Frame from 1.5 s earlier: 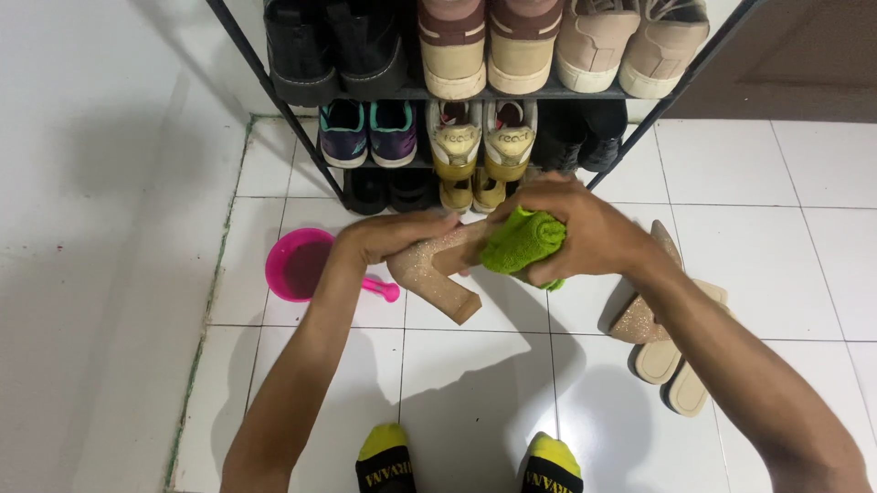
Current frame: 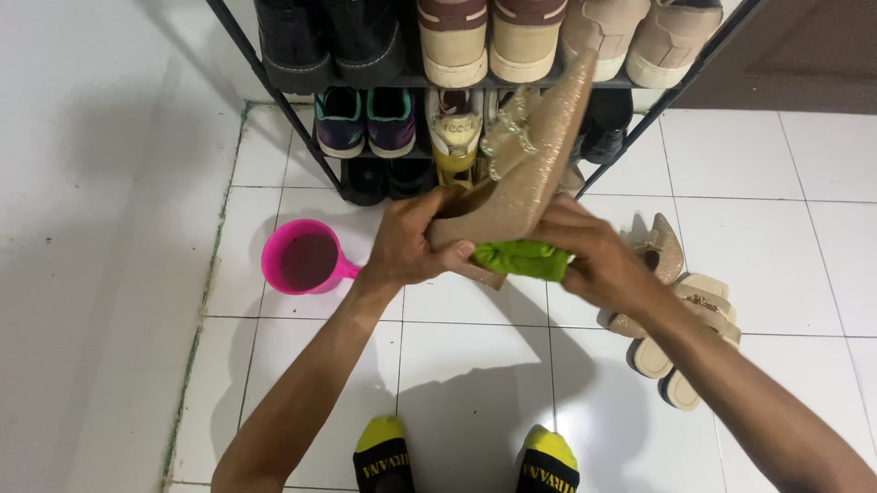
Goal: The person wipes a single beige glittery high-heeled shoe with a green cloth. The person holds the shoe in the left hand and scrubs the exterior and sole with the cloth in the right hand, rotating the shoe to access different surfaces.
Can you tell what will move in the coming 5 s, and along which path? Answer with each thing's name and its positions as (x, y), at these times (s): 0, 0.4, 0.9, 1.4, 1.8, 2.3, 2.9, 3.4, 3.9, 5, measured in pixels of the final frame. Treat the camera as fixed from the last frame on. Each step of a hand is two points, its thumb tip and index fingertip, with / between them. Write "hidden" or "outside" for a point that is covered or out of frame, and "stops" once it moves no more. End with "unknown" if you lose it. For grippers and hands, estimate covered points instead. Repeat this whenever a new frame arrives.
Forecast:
beige glittery high-heeled shoe: (528, 185) (532, 186) (534, 179) (534, 182) (527, 165) (527, 161) (519, 164) (522, 167) (512, 166) (490, 192)
green cloth: (522, 259) (518, 272) (513, 267) (532, 260) (512, 248) (510, 256) (548, 227) (527, 244) (516, 245) (564, 198)
left hand: (476, 244)/(469, 195) (479, 250)/(470, 204) (488, 244)/(469, 201) (491, 247)/(474, 201) (495, 227)/(467, 187) (498, 226)/(465, 190) (495, 226)/(462, 184) (494, 227)/(462, 188) (489, 225)/(461, 188) (461, 209)/(485, 192)
right hand: (549, 264)/(506, 233) (565, 273)/(499, 252) (548, 274)/(489, 237) (575, 271)/(516, 238) (541, 259)/(502, 236) (527, 260)/(499, 237) (556, 233)/(551, 200) (549, 243)/(522, 229) (517, 252)/(516, 228) (573, 212)/(579, 171)

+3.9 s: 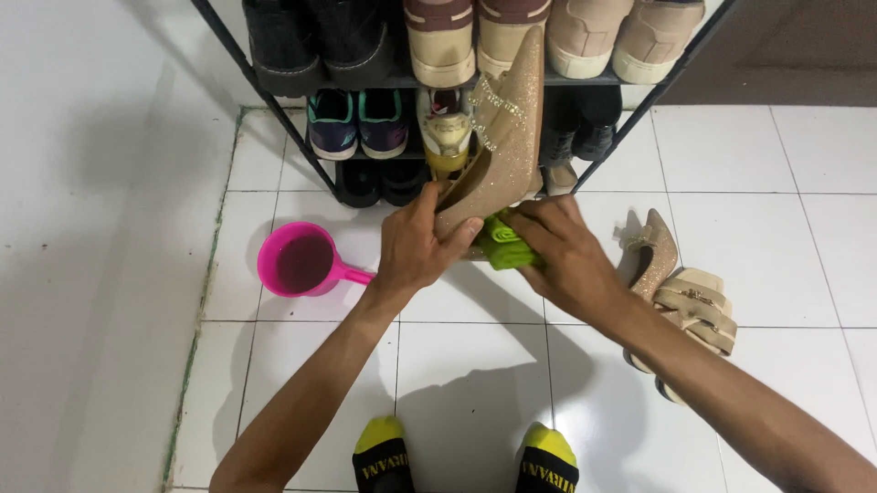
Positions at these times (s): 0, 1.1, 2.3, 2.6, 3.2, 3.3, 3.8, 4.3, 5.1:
beige glittery high-heeled shoe: (502, 164) (480, 190) (484, 191) (491, 195) (489, 190) (489, 194) (482, 208) (483, 191) (471, 201)
green cloth: (507, 242) (552, 194) (488, 247) (488, 256) (500, 233) (486, 244) (535, 188) (481, 249) (520, 211)
left hand: (480, 223)/(452, 188) (452, 207)/(476, 191) (464, 201)/(481, 186) (459, 203)/(466, 197) (452, 206)/(474, 210) (456, 200)/(476, 211) (472, 210)/(490, 205) (458, 193)/(472, 194) (454, 214)/(482, 215)
right hand: (508, 249)/(507, 226) (562, 208)/(565, 167) (519, 250)/(481, 229) (500, 263)/(487, 245) (511, 246)/(497, 204) (505, 243)/(482, 218) (547, 192)/(544, 159) (509, 248)/(470, 228) (542, 229)/(529, 199)

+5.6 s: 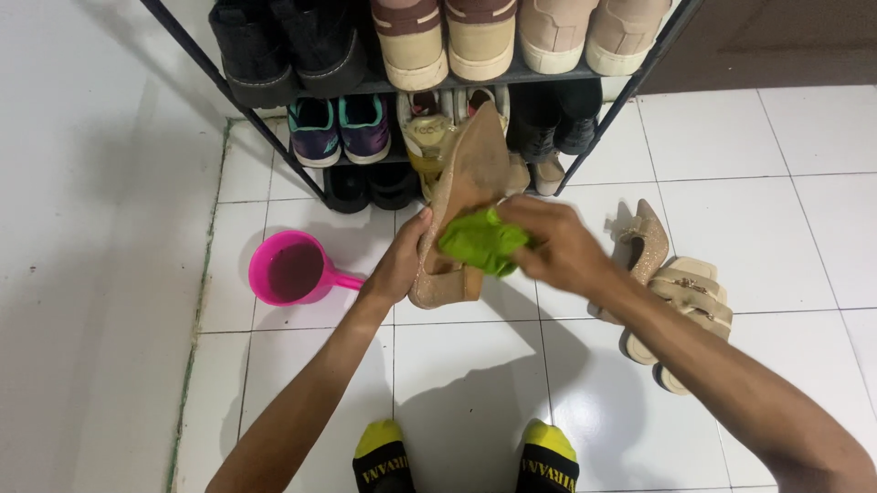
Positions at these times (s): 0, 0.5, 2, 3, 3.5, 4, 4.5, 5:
beige glittery high-heeled shoe: (463, 194) (461, 188) (465, 191) (443, 182) (444, 221) (429, 210) (442, 235) (435, 197)
green cloth: (482, 241) (475, 232) (470, 251) (476, 234) (502, 169) (468, 241) (471, 182) (470, 226)
left hand: (424, 211)/(449, 211) (448, 203)/(488, 199) (429, 204)/(451, 200) (412, 196)/(436, 172) (411, 191)/(467, 201) (420, 193)/(454, 178) (422, 205)/(447, 169) (416, 191)/(444, 167)
right hand: (507, 242)/(487, 222) (497, 238)/(473, 212) (491, 249)/(459, 231) (468, 250)/(468, 194) (503, 170)/(505, 138) (469, 255)/(451, 243) (494, 186)/(465, 160) (483, 226)/(467, 199)

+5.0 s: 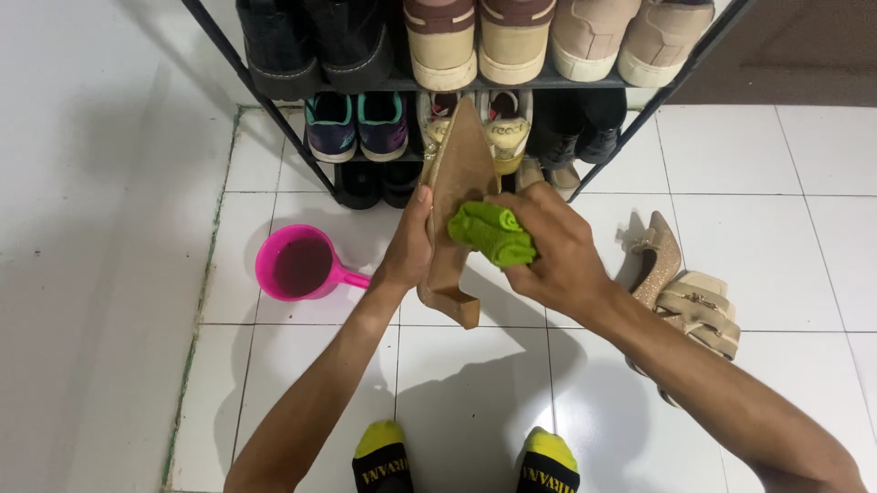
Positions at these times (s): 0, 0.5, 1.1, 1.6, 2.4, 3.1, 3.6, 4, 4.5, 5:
beige glittery high-heeled shoe: (452, 200) (465, 229) (468, 239) (457, 241) (464, 243) (472, 240) (451, 222) (481, 242) (457, 222) (478, 244)
green cloth: (491, 233) (519, 149) (525, 179) (525, 202) (542, 186) (547, 157) (493, 255) (542, 159) (491, 250) (529, 173)
left hand: (434, 193)/(461, 169) (444, 209)/(474, 189) (448, 218)/(480, 204) (439, 209)/(483, 220) (439, 215)/(485, 228) (441, 217)/(492, 229) (423, 191)/(469, 189) (456, 213)/(489, 190) (440, 194)/(461, 170) (466, 216)/(486, 201)
right hand: (503, 233)/(489, 205) (515, 149)/(527, 129) (521, 182)/(532, 166) (512, 208)/(523, 187) (535, 185)/(540, 166) (538, 155)/(548, 136) (498, 259)/(502, 233) (538, 155)/(552, 131) (486, 253)/(494, 237) (523, 177)/(532, 158)

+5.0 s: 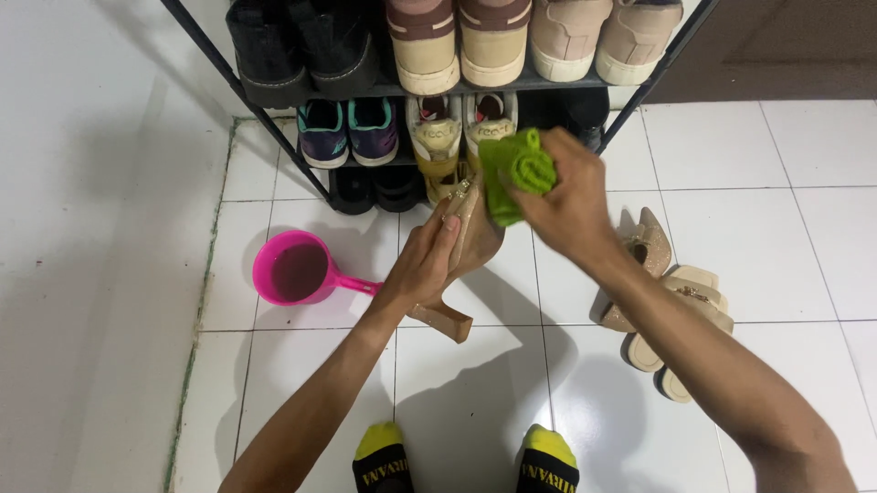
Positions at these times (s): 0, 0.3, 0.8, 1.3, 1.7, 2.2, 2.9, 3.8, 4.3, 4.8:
beige glittery high-heeled shoe: (469, 244) (451, 248) (471, 244) (452, 234) (464, 238) (451, 236) (450, 243) (443, 210) (443, 211) (452, 243)
green cloth: (515, 174) (481, 248) (518, 166) (492, 216) (507, 164) (492, 208) (486, 214) (468, 247) (463, 252) (480, 194)
left hand: (455, 217)/(475, 202) (443, 217)/(456, 198) (454, 218)/(467, 196) (433, 192)/(449, 174) (440, 205)/(461, 191) (429, 203)/(446, 185) (432, 198)/(446, 177) (427, 183)/(427, 174) (422, 186)/(423, 169) (434, 196)/(435, 176)
right hand: (510, 178)/(518, 159) (476, 252)/(479, 236) (513, 164)/(522, 152) (492, 217)/(499, 203) (507, 160)/(516, 152) (493, 207)/(501, 194) (490, 212)/(492, 203) (475, 246)/(471, 229) (463, 256)/(463, 234) (479, 188)/(488, 174)

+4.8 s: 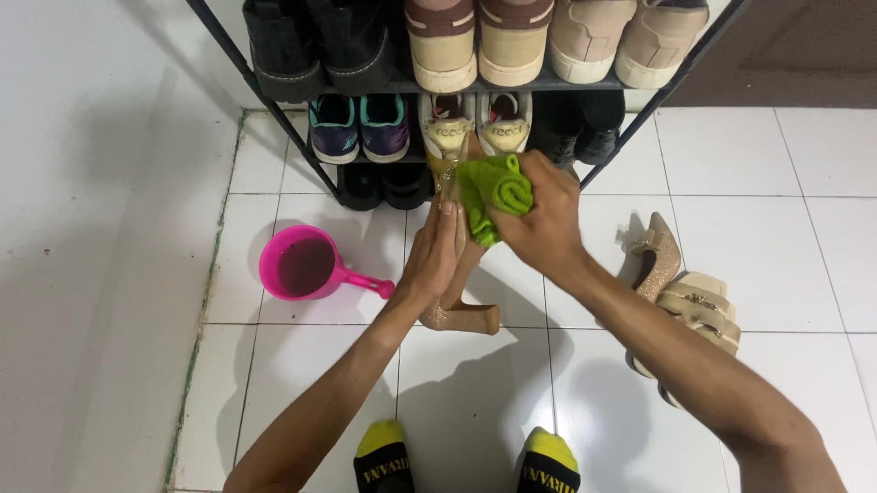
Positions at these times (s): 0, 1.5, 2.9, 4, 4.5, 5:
beige glittery high-heeled shoe: (463, 244) (482, 244) (455, 235) (474, 242) (456, 234) (477, 240)
green cloth: (495, 196) (528, 174) (494, 243) (512, 174) (493, 236) (517, 162)
left hand: (447, 195)/(447, 175) (462, 210)/(468, 180) (438, 197)/(452, 173) (449, 205)/(464, 180) (441, 200)/(459, 184) (456, 216)/(476, 205)
right hand: (493, 189)/(504, 176) (521, 177)/(537, 149) (489, 248)/(495, 227) (513, 175)/(522, 152) (487, 242)/(497, 224) (522, 160)/(529, 147)

